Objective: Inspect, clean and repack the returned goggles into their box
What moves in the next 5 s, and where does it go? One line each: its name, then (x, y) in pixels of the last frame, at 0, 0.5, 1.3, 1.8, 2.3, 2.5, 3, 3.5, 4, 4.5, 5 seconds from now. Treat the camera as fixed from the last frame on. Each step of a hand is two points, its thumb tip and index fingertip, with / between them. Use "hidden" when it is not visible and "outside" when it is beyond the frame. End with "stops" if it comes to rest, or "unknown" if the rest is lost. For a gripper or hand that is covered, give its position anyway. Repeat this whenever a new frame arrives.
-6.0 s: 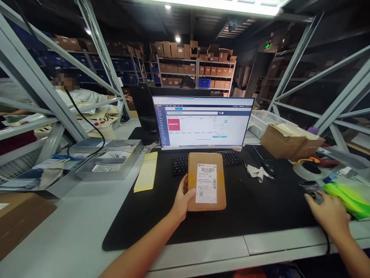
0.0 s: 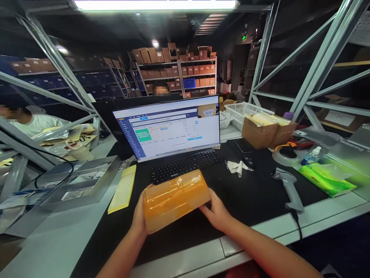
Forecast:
yellow-taped cardboard box: (176, 200) (175, 200) (168, 195) (169, 193) (170, 192) (171, 193) (167, 199) (127, 238) (161, 212) (167, 208) (163, 204)
black utility knife: hidden (223, 181) (205, 205) (204, 206) (203, 199) (204, 178) (186, 164) (163, 190) (199, 215) (207, 212) (204, 213)
left hand: (151, 189)/(157, 186) (177, 208)/(177, 177) (190, 210)/(186, 188) (191, 207)/(186, 196) (190, 206)/(186, 195) (190, 207)/(186, 195) (181, 211)/(179, 203) (79, 269)/(79, 252) (135, 194)/(147, 181) (159, 216)/(162, 203) (190, 217)/(184, 212)
right hand: (200, 202)/(199, 187) (221, 183)/(223, 180) (214, 211)/(208, 200) (211, 208)/(207, 198) (209, 201)/(204, 191) (212, 178)/(209, 171) (188, 168)/(188, 173) (163, 192)/(166, 201) (200, 223)/(196, 229) (213, 216)/(211, 215) (210, 215)/(211, 211)

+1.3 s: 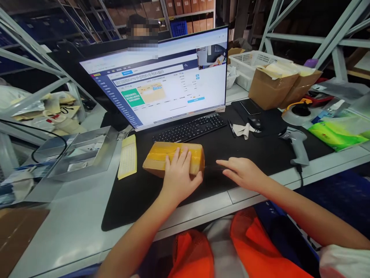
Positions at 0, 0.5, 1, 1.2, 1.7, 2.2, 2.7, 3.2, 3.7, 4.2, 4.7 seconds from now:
yellow-taped cardboard box: (173, 160) (174, 158) (176, 157) (176, 158) (173, 163) (139, 199) (169, 175) (174, 172) (170, 168) (170, 168) (172, 171)
black utility knife: (213, 166) (211, 168) (210, 162) (209, 142) (189, 129) (168, 155) (210, 176) (215, 172) (212, 174) (216, 139) (210, 167)
left hand: (198, 171)/(192, 153) (199, 169)/(193, 159) (198, 169)/(192, 158) (197, 169)/(192, 159) (189, 173)/(186, 166) (101, 224)/(98, 211) (138, 161)/(148, 148) (168, 179)/(168, 168) (199, 178)/(193, 174) (199, 178)/(194, 176) unknown
right hand: (222, 171)/(215, 162) (219, 169)/(214, 160) (216, 163)/(211, 154) (218, 141)/(214, 135) (191, 132)/(192, 138) (168, 157)/(173, 166) (212, 182)/(207, 187) (222, 175)/(219, 174) (219, 175)/(219, 171) (220, 143)/(220, 141) (212, 168)/(206, 174)

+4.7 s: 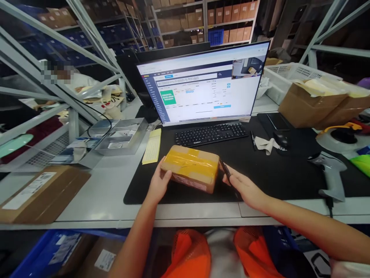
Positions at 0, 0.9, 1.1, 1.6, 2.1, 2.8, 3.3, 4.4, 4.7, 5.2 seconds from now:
yellow-taped cardboard box: (191, 168) (201, 170) (201, 170) (200, 172) (204, 173) (204, 176) (207, 175) (204, 173) (203, 174) (195, 176)
black utility knife: (227, 173) (193, 179) (190, 179) (212, 172) (262, 157) (223, 165) (266, 150) (247, 161) (241, 164) hidden
right hand: (229, 174)/(222, 179) (206, 183)/(197, 174) (204, 185)/(195, 174) (227, 179)/(216, 167) (271, 160)/(269, 155) (238, 171)/(231, 165) (272, 155)/(270, 154) (234, 182)/(230, 178) (244, 201)/(234, 188) (222, 170)/(226, 172)

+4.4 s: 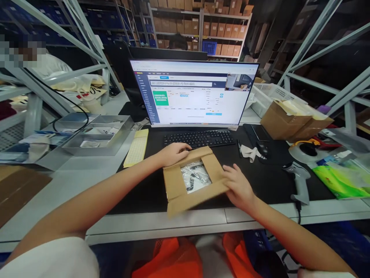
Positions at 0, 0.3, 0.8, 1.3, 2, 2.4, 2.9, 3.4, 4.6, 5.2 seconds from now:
yellow-taped cardboard box: (194, 179) (194, 180) (187, 182) (199, 176) (199, 176) (200, 177) (190, 183) (208, 170) (214, 175) (217, 164)
clear plastic wrap: (195, 176) (195, 176) (195, 176) (188, 183) (194, 183) (197, 183) (195, 170) (208, 162) hidden (179, 199)
silver goggles box: (195, 178) (195, 178) (195, 178) (195, 178) (195, 178) (195, 178) hidden hidden (200, 166) (200, 159)
left hand: (188, 151)/(191, 150) (186, 176)/(190, 170) (159, 212)/(160, 200) (171, 185)/(190, 173) (185, 188)/(182, 193) (194, 174)/(190, 178) (186, 162)/(183, 168) (185, 155)/(186, 155) unknown
right hand: (224, 188)/(220, 185) (232, 208)/(223, 195) (214, 176)/(217, 178) (235, 170)/(229, 172) (233, 174)/(228, 172) (233, 177)/(227, 168) (220, 186)/(219, 153) (239, 166)/(215, 165) (230, 169)/(222, 170) (233, 167)/(226, 165)

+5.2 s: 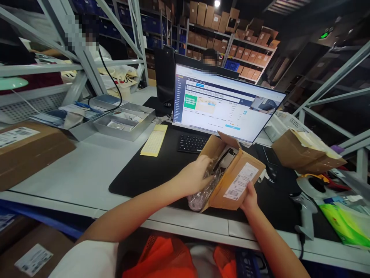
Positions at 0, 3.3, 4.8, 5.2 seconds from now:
yellow-taped cardboard box: (230, 174) (255, 149) (205, 143) (178, 156)
clear plastic wrap: (201, 195) (174, 166) hidden hidden
silver goggles box: (221, 164) (217, 188) stops
left hand: (211, 176)/(213, 166) (164, 148)/(158, 140) (179, 176)/(161, 139) (156, 179)/(138, 155)
right hand: (247, 180)/(238, 177) (285, 167)/(269, 158) (237, 156)/(219, 151) (212, 176)/(198, 163)

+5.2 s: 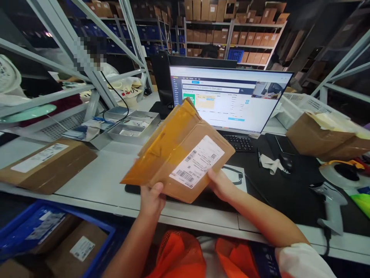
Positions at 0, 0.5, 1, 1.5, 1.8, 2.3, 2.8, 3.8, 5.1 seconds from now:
yellow-taped cardboard box: (180, 154) (145, 154) (108, 154) stops
black utility knife: (253, 186) (252, 182) (258, 170) (261, 176) (261, 176) (261, 176) (261, 176) (261, 176) hidden
silver goggles box: (232, 180) (232, 180) (232, 180) (230, 171) (229, 164) (228, 162) (213, 175) (218, 151) (236, 128)
right hand: (209, 170)/(197, 159) (256, 183)/(259, 182) (261, 175)/(263, 178) (251, 182)/(241, 168) (242, 177)/(240, 154) (244, 162)/(232, 164) (228, 166)/(213, 174) (231, 162)/(229, 152) (221, 169)/(216, 165)

